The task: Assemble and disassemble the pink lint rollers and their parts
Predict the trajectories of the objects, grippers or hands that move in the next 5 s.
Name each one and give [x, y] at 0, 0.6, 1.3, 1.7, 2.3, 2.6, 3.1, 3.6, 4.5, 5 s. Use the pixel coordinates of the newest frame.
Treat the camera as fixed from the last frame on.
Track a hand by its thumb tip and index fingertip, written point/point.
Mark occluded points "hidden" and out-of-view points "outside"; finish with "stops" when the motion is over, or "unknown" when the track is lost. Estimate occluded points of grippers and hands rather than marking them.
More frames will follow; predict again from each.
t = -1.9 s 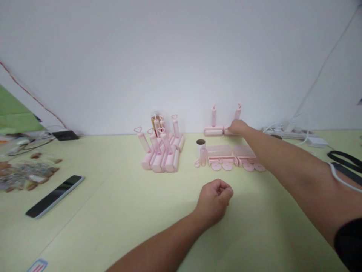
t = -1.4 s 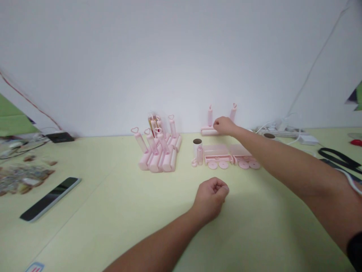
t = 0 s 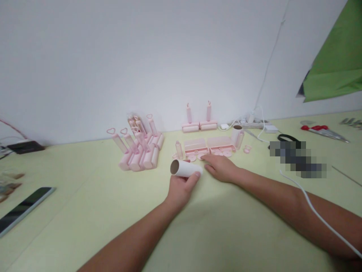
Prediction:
white lint roll: [186, 169] [198, 163] [197, 163] [200, 164] [199, 164] [197, 162] [198, 165] [189, 171] [187, 167] [190, 168]
pink round end cap: [201, 156] [207, 158] [206, 162] [208, 148] [207, 152] [202, 150] [205, 152] [190, 186] hidden hidden
pink round end cap: [192, 158] [192, 158] [192, 158] [192, 158] [192, 158] [192, 158] [192, 158] hidden hidden [203, 169]
left hand: [199, 172]/[192, 164] [201, 173]/[196, 171] [201, 172]/[196, 170] [202, 174]/[196, 172] [199, 172]/[196, 172] [196, 169]/[195, 171] [198, 171]/[194, 174] [191, 165]/[189, 166] [189, 163]/[188, 164] [193, 166]/[192, 166]
right hand: [207, 167]/[202, 161] [207, 167]/[204, 164] [206, 167]/[204, 166] [212, 148]/[207, 148] [210, 152]/[205, 151] [211, 155]/[208, 143] [208, 162]/[206, 153] [201, 184]/[194, 179] [200, 173]/[198, 168] [201, 171]/[203, 170]

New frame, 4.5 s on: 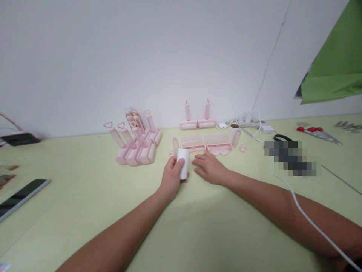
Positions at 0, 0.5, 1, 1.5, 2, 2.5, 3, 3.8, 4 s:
white lint roll: [183, 163] [185, 164] [190, 166] [191, 167] [189, 167] stops
pink round end cap: hidden [198, 166] [198, 156] [198, 158] [194, 155] [186, 151] stops
left hand: [184, 159]/[184, 160] [188, 162]/[187, 162] [194, 168]/[192, 165] [195, 170]/[193, 166] [192, 166]/[191, 164] [185, 160]/[181, 152] [188, 162]/[184, 153] [189, 162]/[186, 155] [188, 161]/[186, 156]
right hand: [196, 170]/[193, 165] [197, 168]/[198, 167] [202, 157]/[199, 155] [201, 160]/[199, 157] [204, 161]/[202, 146] [204, 159]/[200, 152] [207, 158]/[204, 152] [206, 159]/[204, 149] [206, 160]/[205, 152]

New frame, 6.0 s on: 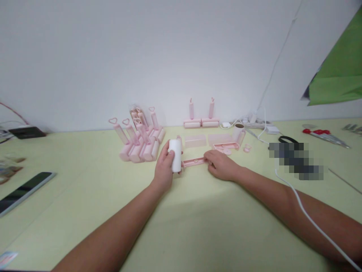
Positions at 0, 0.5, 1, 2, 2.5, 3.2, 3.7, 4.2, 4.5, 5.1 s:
white lint roll: [175, 156] [182, 162] [192, 169] [193, 171] [194, 171] [193, 179] [192, 183] [191, 183] [191, 187] [190, 182]
pink roller frame: [194, 162] [206, 175] [200, 183] [201, 182] [202, 182] [199, 192] [198, 196] [198, 196] [198, 197] [196, 191]
left hand: [175, 151]/[174, 143] [181, 155]/[179, 147] [195, 163]/[190, 153] [195, 164]/[192, 154] [201, 171]/[193, 154] [195, 187]/[202, 169] [193, 190]/[201, 173] [195, 190]/[201, 174] [195, 193]/[198, 181] [192, 191]/[199, 168]
right hand: [212, 165]/[206, 163] [208, 154]/[206, 159] [199, 160]/[202, 167] [200, 159]/[202, 164] [202, 162]/[200, 162] [205, 176]/[201, 176] [205, 181]/[199, 176] [205, 180]/[197, 174] [204, 179]/[197, 168] [203, 175]/[203, 166]

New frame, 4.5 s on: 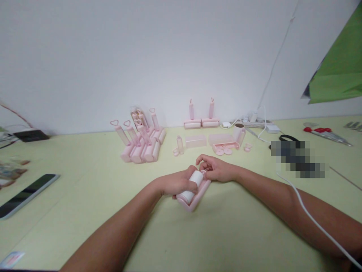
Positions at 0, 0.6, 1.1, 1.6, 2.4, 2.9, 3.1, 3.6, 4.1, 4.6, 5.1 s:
white lint roll: [192, 187] [191, 181] [190, 168] [191, 168] [192, 167] [193, 166] [193, 166] [194, 167] [196, 165] [210, 142] [203, 151]
pink roller frame: [199, 196] [196, 190] [200, 171] [201, 169] [200, 169] [198, 175] [198, 175] [198, 176] [200, 174] [206, 148] [200, 156]
translucent pink handle: [180, 144] [180, 144] [180, 144] [180, 144] [180, 144] [180, 144] [180, 144] [180, 144] [180, 144] [185, 140] [196, 164]
left hand: [196, 192]/[199, 180] [193, 191]/[200, 167] [193, 177]/[196, 155] [200, 173]/[200, 157] [199, 172]/[197, 156] [197, 172]/[198, 161] [195, 173]/[197, 163] [194, 174]/[198, 166] [179, 145]/[176, 140] [188, 138]/[185, 139] [200, 166]/[202, 169]
right hand: [204, 178]/[198, 167] [203, 174]/[203, 165] [202, 173]/[197, 165] [201, 173]/[199, 169] [202, 169]/[200, 168] [204, 162]/[205, 165] [205, 162]/[206, 166] [205, 161]/[204, 162] [206, 162]/[203, 159] [219, 142]/[214, 145] [210, 158]/[205, 152]

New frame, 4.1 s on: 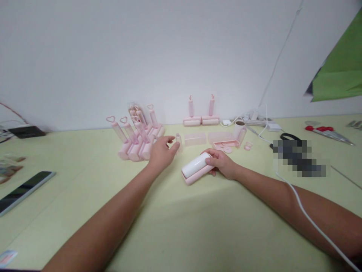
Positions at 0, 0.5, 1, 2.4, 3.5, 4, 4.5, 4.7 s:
white lint roll: [196, 165] [210, 141] [203, 150] [204, 154] [204, 157] [204, 155] [219, 164] [223, 167]
pink roller frame: [199, 174] [206, 147] [199, 156] [199, 161] [198, 164] [198, 162] [213, 160] [216, 164]
translucent pink handle: [179, 143] [183, 140] [196, 163] [194, 168] [192, 170] [192, 167] [193, 173] [195, 177]
left hand: [178, 143]/[175, 139] [187, 136]/[184, 137] [200, 166]/[201, 168] [199, 172]/[201, 174] [198, 172]/[193, 179] [198, 170]/[195, 174] [199, 176]/[201, 166] [201, 180]/[204, 171]
right hand: [205, 162]/[203, 159] [219, 141]/[214, 144] [210, 158]/[205, 152] [205, 166]/[203, 159] [203, 169]/[202, 162] [203, 169]/[203, 160] [204, 177]/[201, 167] [205, 181]/[204, 167]

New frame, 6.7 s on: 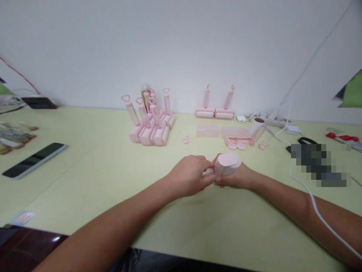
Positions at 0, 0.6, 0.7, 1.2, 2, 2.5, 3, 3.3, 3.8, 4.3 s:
white lint roll: [230, 170] [220, 153] [220, 153] [220, 152] [219, 154] [219, 153] [226, 140] [232, 137] [236, 135] [235, 136]
pink roller frame: [224, 164] [213, 158] [213, 158] [213, 158] [210, 158] [210, 157] [218, 145] [223, 142] [227, 139] [226, 139]
translucent pink handle: [208, 172] [203, 162] [203, 163] [204, 162] [202, 163] [202, 160] [202, 154] [206, 147] [208, 141] [208, 141]
left hand: [216, 177]/[212, 175] [213, 164]/[207, 171] [213, 165]/[206, 171] [212, 164]/[207, 169] [210, 163]/[208, 167] [212, 161]/[213, 164] [190, 147]/[193, 138] [191, 146]/[189, 141] [193, 144]/[194, 140] [194, 143]/[195, 139]
right hand: [216, 183]/[216, 177] [216, 165]/[214, 157] [215, 165]/[214, 157] [215, 165]/[214, 155] [213, 167]/[214, 158] [215, 165]/[215, 155] [224, 148]/[223, 144] [228, 145]/[227, 143] [232, 141]/[233, 141] [229, 144]/[231, 139]

